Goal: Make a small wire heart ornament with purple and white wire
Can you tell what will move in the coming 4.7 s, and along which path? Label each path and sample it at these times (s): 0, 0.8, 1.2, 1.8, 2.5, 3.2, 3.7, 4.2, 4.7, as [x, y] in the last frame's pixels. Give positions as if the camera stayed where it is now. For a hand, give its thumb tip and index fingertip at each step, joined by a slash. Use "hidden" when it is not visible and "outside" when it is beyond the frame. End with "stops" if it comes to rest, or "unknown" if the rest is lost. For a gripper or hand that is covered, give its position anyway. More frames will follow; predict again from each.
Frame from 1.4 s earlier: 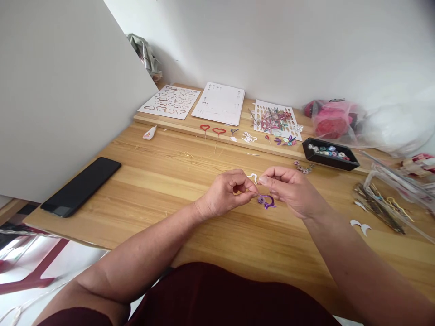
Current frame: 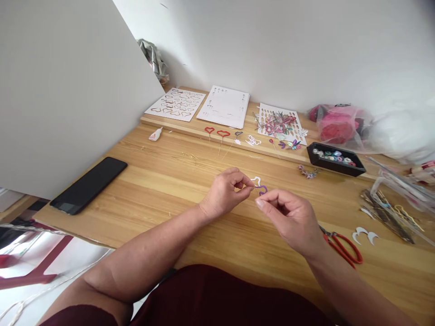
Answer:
purple thread-wrapped wire heart: [262, 189] [262, 186] [262, 187] [270, 187] stops
left hand: [250, 186]/[251, 188] [247, 182]/[248, 185] [250, 186]/[252, 190] [259, 186]/[253, 187] [260, 187]/[252, 189] [260, 190]/[256, 191] [256, 189]/[258, 190] [263, 191]/[256, 194] [265, 192]/[255, 196]
right hand: [257, 200]/[259, 207] [251, 199]/[253, 206] [258, 197]/[258, 204] [253, 194]/[257, 200] [255, 193]/[259, 175] [261, 188]/[264, 193] stops

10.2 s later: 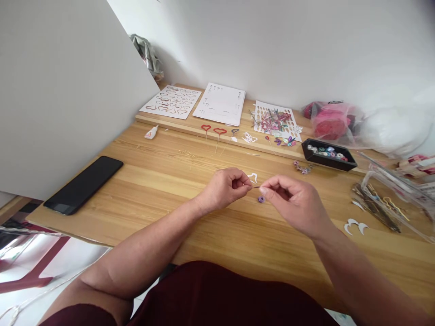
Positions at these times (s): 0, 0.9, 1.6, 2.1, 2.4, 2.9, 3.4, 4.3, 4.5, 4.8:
purple thread-wrapped wire heart: [260, 188] [268, 204] [278, 221] [279, 198] [297, 227] [274, 201] [278, 198] [264, 189] [260, 188] [260, 200]
left hand: [250, 187]/[248, 189] [258, 201]/[254, 201] [268, 216]/[262, 214] [266, 204]/[254, 204] [276, 226]/[267, 224] [258, 203]/[252, 202] [266, 201]/[252, 200] [258, 196]/[244, 195] [255, 197]/[242, 196] [249, 206]/[238, 204]
right hand: [261, 190]/[261, 193] [271, 207]/[273, 213] [281, 231]/[285, 237] [264, 236]/[270, 241] [279, 207]/[282, 211] [268, 232]/[276, 236] [263, 216]/[266, 212] [270, 204]/[258, 193] [265, 204]/[261, 202] [285, 188]/[279, 191]

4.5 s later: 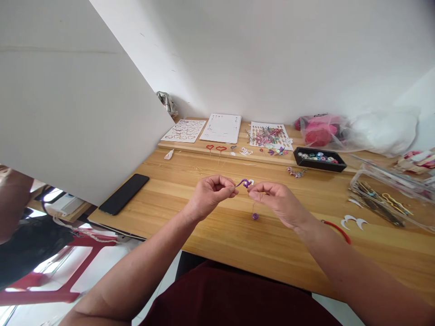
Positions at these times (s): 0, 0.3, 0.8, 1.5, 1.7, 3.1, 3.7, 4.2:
purple thread-wrapped wire heart: [245, 183] [245, 192] [246, 179] [244, 181] [246, 194] [252, 196] [248, 185] [254, 201]
left hand: [239, 187]/[232, 189] [237, 196]/[231, 197] [238, 184]/[232, 185] [235, 186]/[232, 187] [232, 193]/[233, 195] [234, 199]/[236, 202] [239, 189]/[234, 193] [238, 202]/[240, 205]
right hand: [249, 194]/[249, 195] [260, 180]/[261, 185] [252, 185]/[251, 167] [239, 201]/[240, 205] [244, 198]/[243, 202] [242, 197]/[244, 201] [240, 200]/[245, 203] [244, 193]/[248, 196]

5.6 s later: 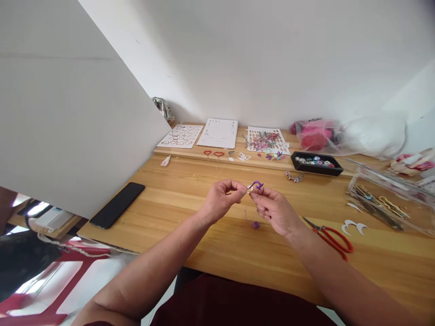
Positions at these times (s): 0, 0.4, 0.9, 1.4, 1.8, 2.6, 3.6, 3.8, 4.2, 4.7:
purple thread-wrapped wire heart: [257, 186] [268, 186] [260, 185] [260, 189] [262, 192] [267, 199] [259, 189] stops
left hand: [250, 191]/[244, 194] [258, 190]/[253, 193] [252, 189]/[248, 193] [252, 193]/[249, 195] [253, 195]/[250, 197] [260, 208]/[257, 207] [254, 196]/[251, 197] stops
right hand: [250, 195]/[253, 197] [258, 190]/[256, 191] [251, 197]/[252, 195] [248, 199]/[248, 194] [255, 195]/[257, 199] [255, 198]/[259, 202] [251, 199]/[255, 204] [254, 196]/[254, 195] [260, 190]/[261, 192] [259, 192]/[259, 192]

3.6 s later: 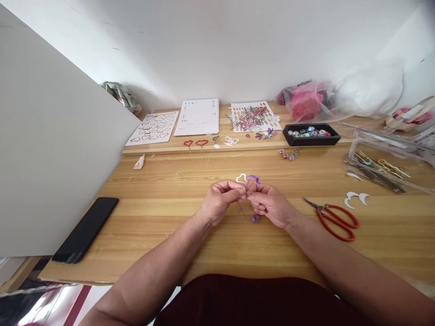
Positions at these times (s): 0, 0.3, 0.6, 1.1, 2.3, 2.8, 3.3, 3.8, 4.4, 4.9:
right hand: [245, 194]/[250, 197] [248, 189]/[248, 186] [255, 182]/[256, 182] [253, 184]/[254, 182] [252, 186]/[252, 177] [253, 184]/[248, 188] [248, 187]/[249, 186] [250, 186]/[254, 188] [249, 189]/[247, 181] [250, 187]/[248, 185]

